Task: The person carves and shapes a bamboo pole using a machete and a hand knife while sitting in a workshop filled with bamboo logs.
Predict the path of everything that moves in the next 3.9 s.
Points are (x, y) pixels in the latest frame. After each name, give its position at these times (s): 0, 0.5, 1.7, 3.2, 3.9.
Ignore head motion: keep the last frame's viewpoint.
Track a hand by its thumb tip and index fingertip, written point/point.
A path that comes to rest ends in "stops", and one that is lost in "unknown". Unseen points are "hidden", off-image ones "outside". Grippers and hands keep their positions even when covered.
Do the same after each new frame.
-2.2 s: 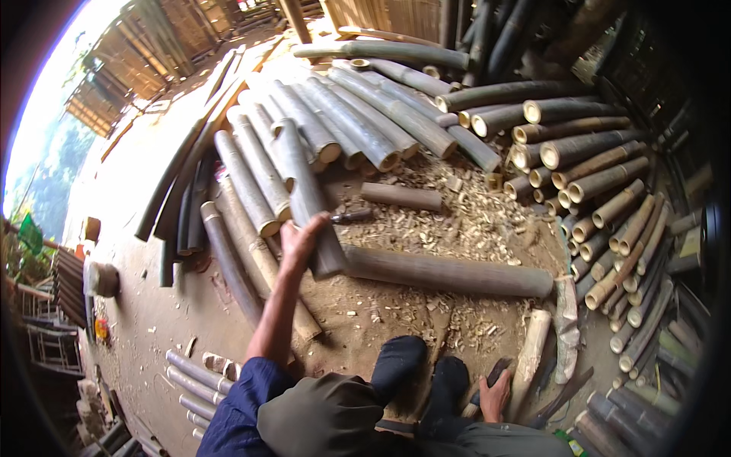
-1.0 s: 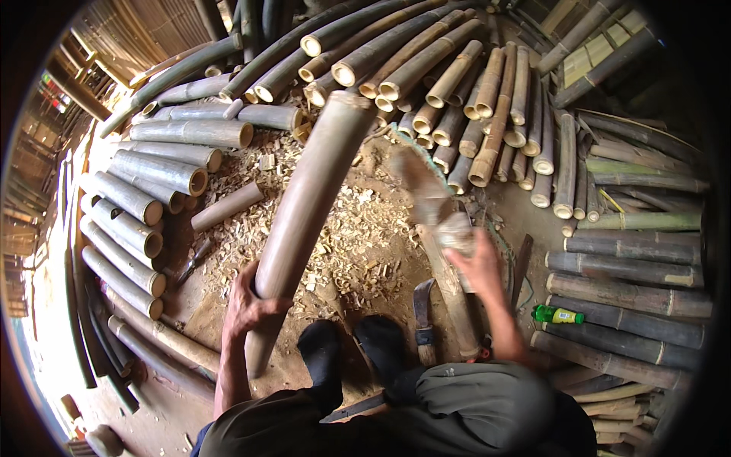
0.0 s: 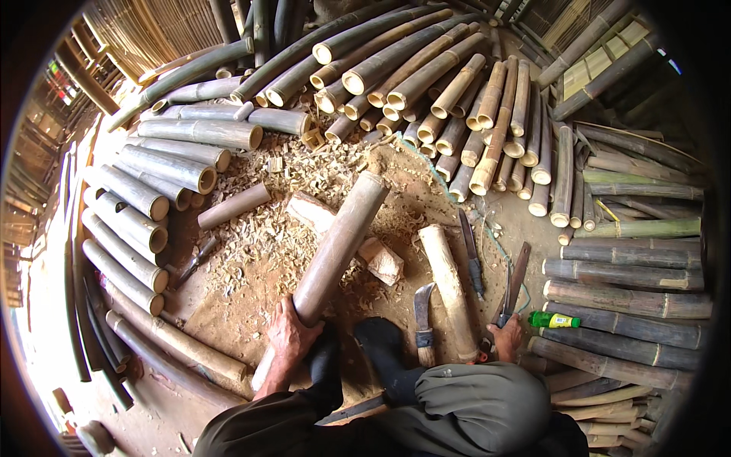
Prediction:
long knife with black-wrapped handle: (503, 311) (511, 289) (384, 225) (394, 215) (410, 190)
left hand: (322, 324)/(291, 299) (321, 334)/(294, 305) (324, 318)/(296, 305) (330, 309)/(297, 304) (331, 317)/(302, 303)
right hand: (488, 327)/(512, 318) (505, 302)/(504, 300) (404, 235)/(411, 222) (419, 218)/(427, 210) (423, 199)/(430, 186)

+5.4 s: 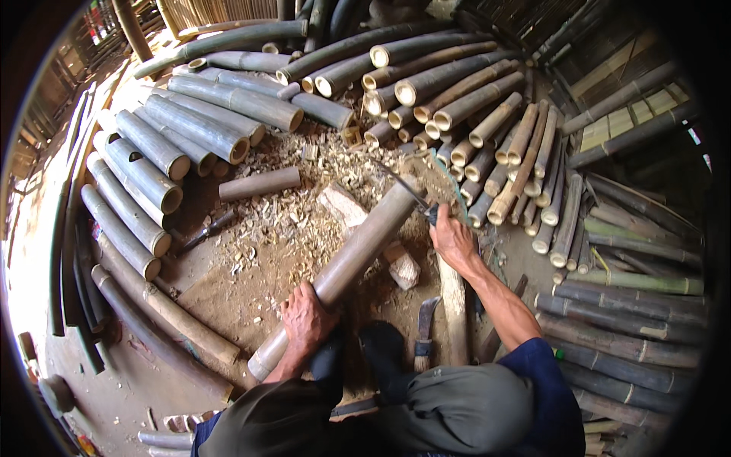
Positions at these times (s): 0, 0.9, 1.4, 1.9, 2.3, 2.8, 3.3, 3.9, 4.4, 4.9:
long knife with black-wrapped handle: (416, 199) (392, 222) (414, 206) (419, 211) (418, 190) (425, 199) (388, 217) (393, 213) (413, 214) (379, 227)
right hand: (438, 228)/(443, 221) (433, 225)/(436, 222) (438, 225)/(440, 219) (436, 234)/(442, 224) (437, 217)/(444, 206) (441, 212)/(445, 209) (419, 224)/(426, 217) (425, 224)/(431, 216) (418, 239)/(432, 236) (397, 249)/(416, 234)

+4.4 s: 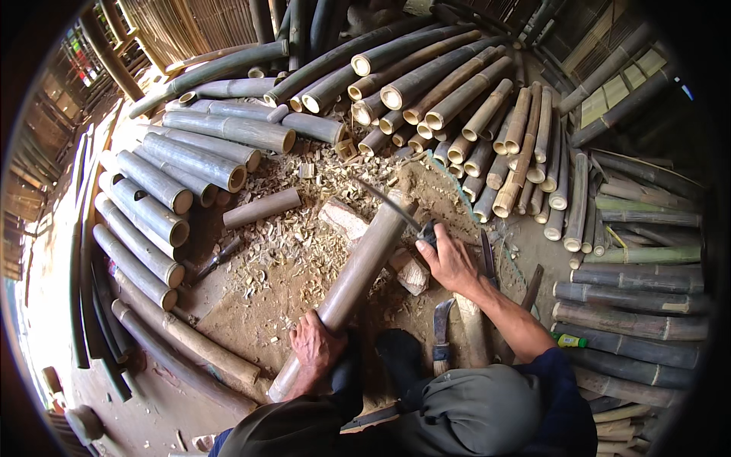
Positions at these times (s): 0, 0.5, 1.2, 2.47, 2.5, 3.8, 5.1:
long knife with black-wrapped handle: (408, 219) (377, 237) (411, 200) (410, 199) (406, 206) (389, 217) (415, 193)
right hand: (416, 245)/(430, 239) (397, 257)/(415, 239) (421, 216)/(438, 213) (425, 222)/(439, 216) (420, 226)/(434, 219) (413, 230)/(428, 215) (434, 214)/(446, 215)

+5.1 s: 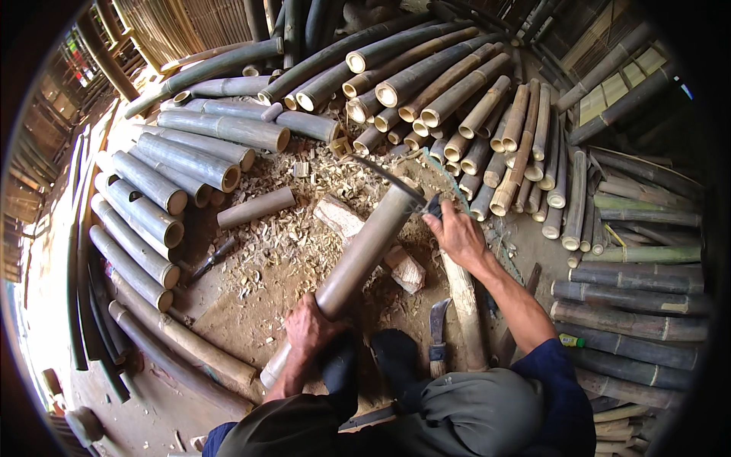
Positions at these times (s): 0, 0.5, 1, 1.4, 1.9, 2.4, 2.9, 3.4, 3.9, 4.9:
brown bamboo pole section: (345, 280) (342, 280) (342, 275) (339, 277) (348, 276) (345, 275) (345, 274) (345, 275) (321, 253) (272, 291)
long knife with black-wrapped handle: (409, 192) (402, 197) (426, 178) (379, 212) (422, 207) (439, 180) (408, 203) (446, 178) (416, 190) (419, 210)
left hand: (348, 323)/(315, 307) (345, 324)/(310, 307) (347, 321)/(313, 305) (340, 322)/(308, 305) (351, 324)/(317, 305) (347, 323)/(314, 305) (345, 322)/(312, 303) (346, 323)/(313, 304) (297, 281)/(291, 248) (356, 298)/(362, 254)
right hand: (429, 214)/(441, 214) (415, 213)/(433, 211) (435, 192)/(449, 205) (403, 229)/(421, 224) (421, 219)/(440, 219) (440, 200)/(451, 212) (424, 219)/(439, 212) (451, 194)/(461, 201) (429, 228)/(441, 215) (417, 224)/(431, 202)

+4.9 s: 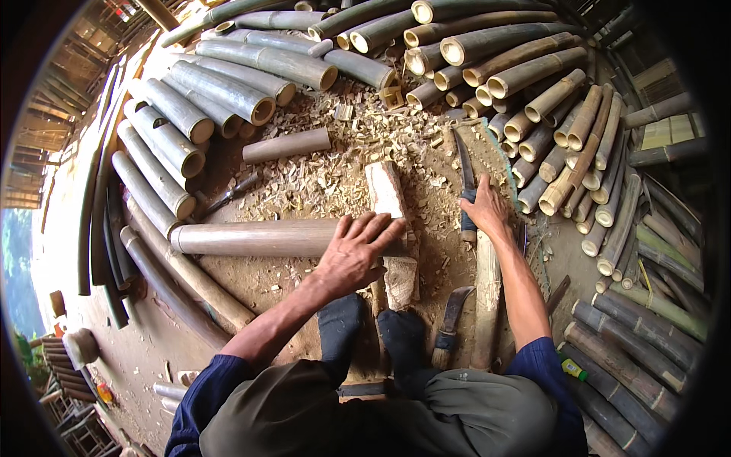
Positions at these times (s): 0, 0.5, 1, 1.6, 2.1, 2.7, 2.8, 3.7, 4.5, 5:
long knife with black-wrapped handle: (468, 185) (485, 204) (425, 239) (410, 231) (420, 243) (409, 229) (402, 217) (416, 230) (421, 222) (411, 222)
left hand: (380, 264)/(397, 218) (355, 256)/(357, 198) (340, 262)/(336, 226) (338, 261)/(333, 227) (341, 259)/(336, 227) (342, 261)/(336, 230) (339, 258)/(333, 227) (342, 257)/(334, 227) (325, 258)/(326, 222) (323, 260)/(322, 225)
right hand: (463, 199)/(482, 179) (505, 220)/(483, 205) (427, 277)/(443, 255) (415, 270)/(428, 254) (422, 265)/(435, 254) (421, 261)/(432, 250) (419, 261)/(431, 248) (424, 256)/(435, 247) (433, 254)/(447, 235) (425, 255)/(438, 240)

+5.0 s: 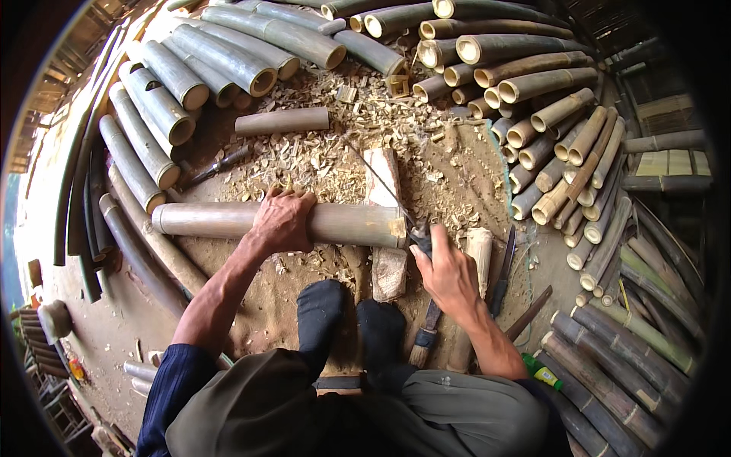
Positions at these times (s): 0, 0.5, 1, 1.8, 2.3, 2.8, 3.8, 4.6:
left hand: (307, 244)/(310, 207) (308, 244)/(308, 212) (316, 236)/(315, 206) (316, 235)/(312, 199) (318, 233)/(314, 198) (313, 249)/(314, 201) (305, 240)/(305, 205) (313, 234)/(307, 201)
right hand: (416, 249)/(431, 236) (418, 251)/(434, 239) (423, 249)/(434, 240) (416, 250)/(429, 240) (424, 247)/(435, 240) (430, 256)/(442, 248) (429, 245)/(439, 241) (424, 244)/(435, 240)

